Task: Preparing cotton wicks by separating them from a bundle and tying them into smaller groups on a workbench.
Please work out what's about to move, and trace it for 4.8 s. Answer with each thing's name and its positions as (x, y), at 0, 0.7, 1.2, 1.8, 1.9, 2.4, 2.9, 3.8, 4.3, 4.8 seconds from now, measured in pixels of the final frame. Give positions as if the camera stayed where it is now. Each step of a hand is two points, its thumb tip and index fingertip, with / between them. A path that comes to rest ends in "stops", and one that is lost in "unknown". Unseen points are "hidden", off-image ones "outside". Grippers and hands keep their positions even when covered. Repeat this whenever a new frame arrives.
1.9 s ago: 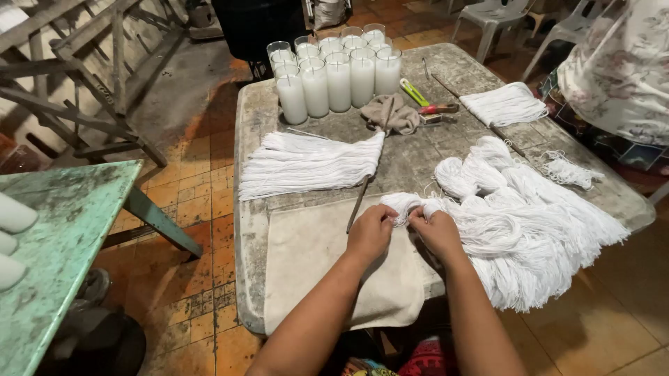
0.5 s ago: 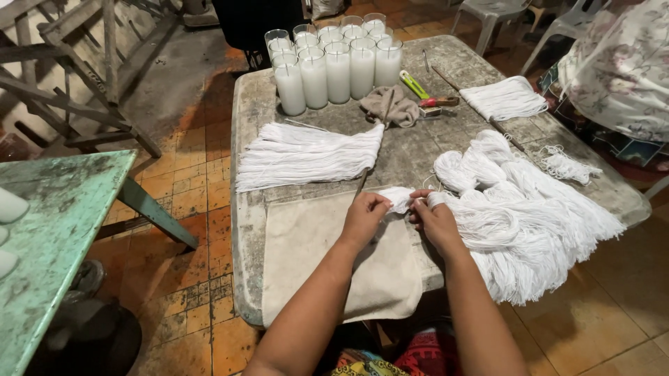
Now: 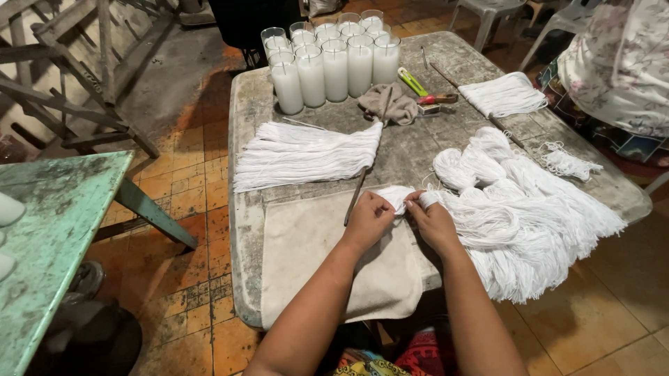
small bunch of tied white wicks: (429, 200) (432, 199) (441, 196) (397, 237) (422, 233) (442, 256) stops
white cotton wick strand: hidden hidden (308, 189) (329, 238) (339, 247) (382, 248) stops
left hand: (394, 212)/(393, 211) (403, 209)/(400, 206) (207, 159)/(209, 149) (371, 221)/(368, 217) (350, 217)/(346, 213) (268, 229)/(268, 223) (309, 240)/(318, 235) (299, 240)/(300, 240) (307, 263)/(305, 260) (313, 264)/(306, 265)
right hand: (407, 202)/(405, 199) (409, 203)/(406, 195) (417, 194)/(422, 179) (368, 244)/(369, 240) (391, 235)/(395, 236) (469, 202)/(463, 202) (473, 204)/(468, 203) (470, 205)/(465, 204) (469, 205)/(464, 205) (464, 207)/(461, 209)

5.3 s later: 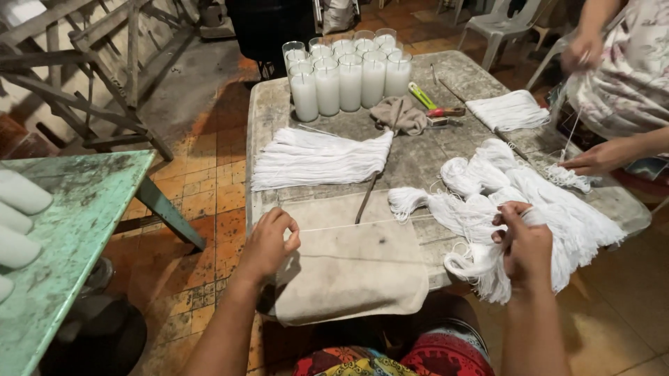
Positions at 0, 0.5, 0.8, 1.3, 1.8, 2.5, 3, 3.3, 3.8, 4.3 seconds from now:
small bunch of tied white wicks: (465, 265) (413, 243) (421, 250) (426, 253) (452, 243) (426, 250) (418, 252) (423, 254) (429, 252) (438, 261)
white cotton wick strand: (392, 221) (341, 243) (341, 246) (341, 248) (356, 250) (329, 253) (328, 262) (327, 266) (334, 259) (340, 261)
left hand: (295, 234)/(294, 234) (390, 236)/(395, 222) (390, 245)/(393, 240) (388, 252)/(390, 248) (284, 237)/(285, 234) (393, 249)/(392, 246) (383, 241)/(383, 237) (389, 251)/(386, 244) (390, 248)/(389, 248) (405, 249)/(404, 248)
right hand: (505, 209)/(504, 208) (390, 238)/(398, 239) (394, 242)/(391, 237) (395, 245)/(394, 244) (424, 233)/(425, 233) (400, 245)/(398, 242) (391, 249)/(391, 249) (400, 245)/(398, 248) (401, 245)/(401, 251) (436, 254)/(430, 245)

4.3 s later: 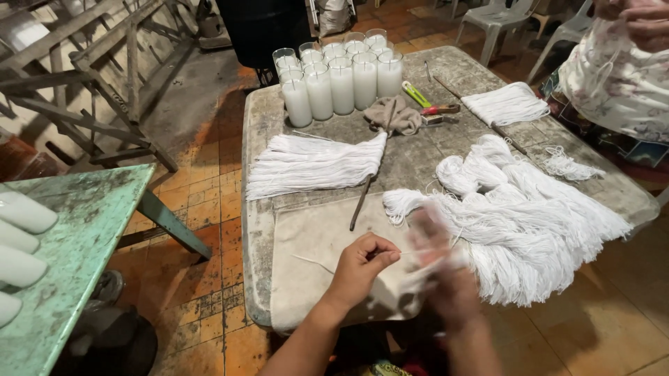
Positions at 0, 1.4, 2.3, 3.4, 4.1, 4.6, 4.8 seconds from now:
small bunch of tied white wicks: (431, 266) (430, 207) (428, 278) (554, 263) (419, 263) (457, 297) (456, 298)
white cotton wick strand: hidden (327, 195) (354, 247) (411, 244) (434, 241) (372, 259) (378, 263)
white cotton wick strand: hidden (327, 189) (292, 239) (281, 205) (313, 213) stops
left hand: (397, 255)/(396, 254) (239, 181)/(251, 179) (355, 242)/(350, 237) (235, 197)/(228, 191) (396, 264)/(421, 246) (284, 261)/(280, 271) (268, 262)/(267, 259)
right hand: (428, 259)/(423, 250) (413, 203)/(423, 182) (373, 254)/(371, 249) (608, 247)/(611, 250) (392, 266)/(393, 276) (469, 235)/(469, 240) (481, 234)/(475, 238)

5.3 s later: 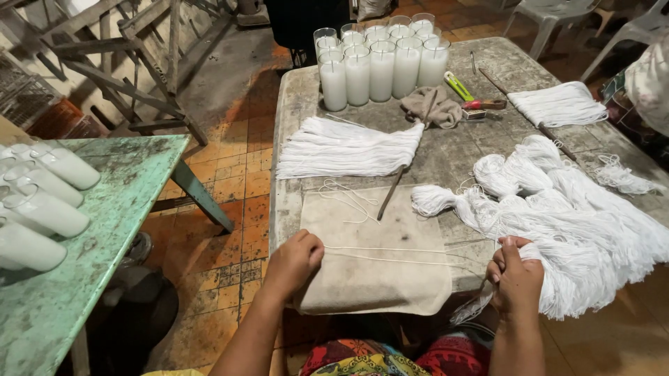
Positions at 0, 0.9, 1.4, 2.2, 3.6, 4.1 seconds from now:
small bunch of tied white wicks: (479, 301) (514, 256) (435, 258) (430, 259) (484, 281) (501, 254)
white cotton wick strand: (402, 256) (354, 263) (339, 257) (334, 257) (431, 237) hidden
left hand: (319, 247)/(318, 253) (323, 244)/(321, 257) (398, 257)/(400, 255) (393, 250)/(391, 249) (375, 229)/(376, 229) (347, 220)/(347, 222)
right hand: (508, 236)/(504, 243) (485, 247)/(491, 233) (401, 255)/(407, 258) (404, 256)/(403, 255) (546, 245)/(534, 229) (468, 242)/(475, 223)

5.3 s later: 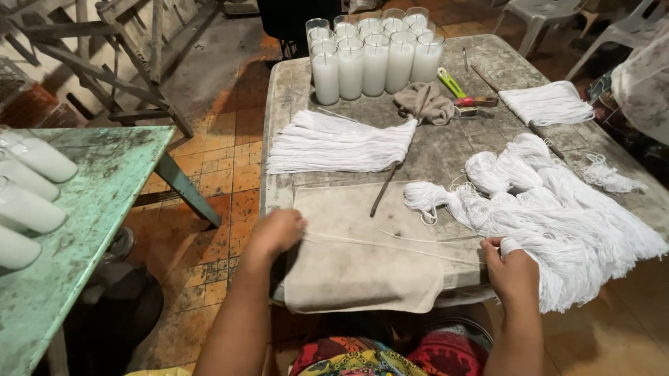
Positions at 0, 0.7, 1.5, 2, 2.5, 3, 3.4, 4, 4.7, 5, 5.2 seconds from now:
small bunch of tied white wicks: (509, 248) (507, 265) (485, 281) (491, 284) (465, 251) (445, 257) (450, 257) (411, 265) (449, 257) (454, 261) (435, 268)
white cotton wick strand: (397, 244) (394, 245) (398, 246) (403, 239) (394, 246) (344, 241) (342, 240) (337, 240) (337, 254) stops
left hand: (305, 226)/(303, 232) (385, 228)/(380, 226) (319, 238)/(319, 243) (321, 239)/(319, 241) (363, 230)/(366, 225) (413, 252)/(411, 246) (410, 254)/(410, 248) (409, 246)/(408, 244) (410, 252)/(409, 254) stops
right hand: (483, 244)/(486, 247) (503, 244)/(503, 252) (521, 232)/(518, 247) (547, 236)/(540, 248) (435, 248)/(439, 246) (415, 248)/(414, 248) (417, 250)/(417, 252) (407, 247)/(404, 246) (414, 250)/(420, 243) (418, 250)/(419, 255) (447, 247)/(438, 243)

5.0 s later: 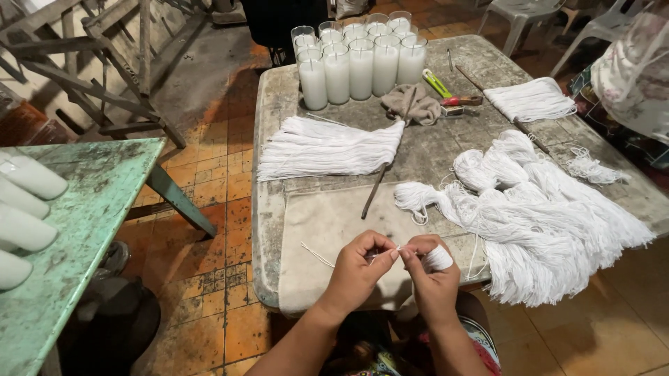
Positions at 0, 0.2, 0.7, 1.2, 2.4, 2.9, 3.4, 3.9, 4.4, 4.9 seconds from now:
small bunch of tied white wicks: (439, 259) (421, 267) (448, 273) (514, 197) (438, 202) (454, 233) (455, 271) (465, 282) (465, 282) (471, 239)
white cotton wick strand: (324, 259) (323, 257) (341, 262) hidden hidden hidden hidden hidden hidden hidden
white cotton wick strand: hidden hidden hidden hidden (313, 177) (398, 216) (387, 222) (384, 245) (381, 241) (369, 242)
left hand: (396, 252)/(393, 253) (397, 254)/(396, 250) (423, 256)/(421, 255) (413, 223)/(415, 222) (199, 150)/(205, 149) (371, 203)/(370, 206) (303, 207)/(304, 203) (295, 249)/(298, 246) (307, 263)/(305, 262) (291, 249)/(288, 250)
right hand: (404, 250)/(405, 255) (432, 245)/(424, 243) (487, 259)/(488, 255) (485, 190)/(498, 172) (431, 209)/(424, 189) (413, 229)/(414, 218) (464, 227)/(457, 228) (479, 226)/(475, 225) (470, 227)/(469, 229) (445, 238)/(445, 240)

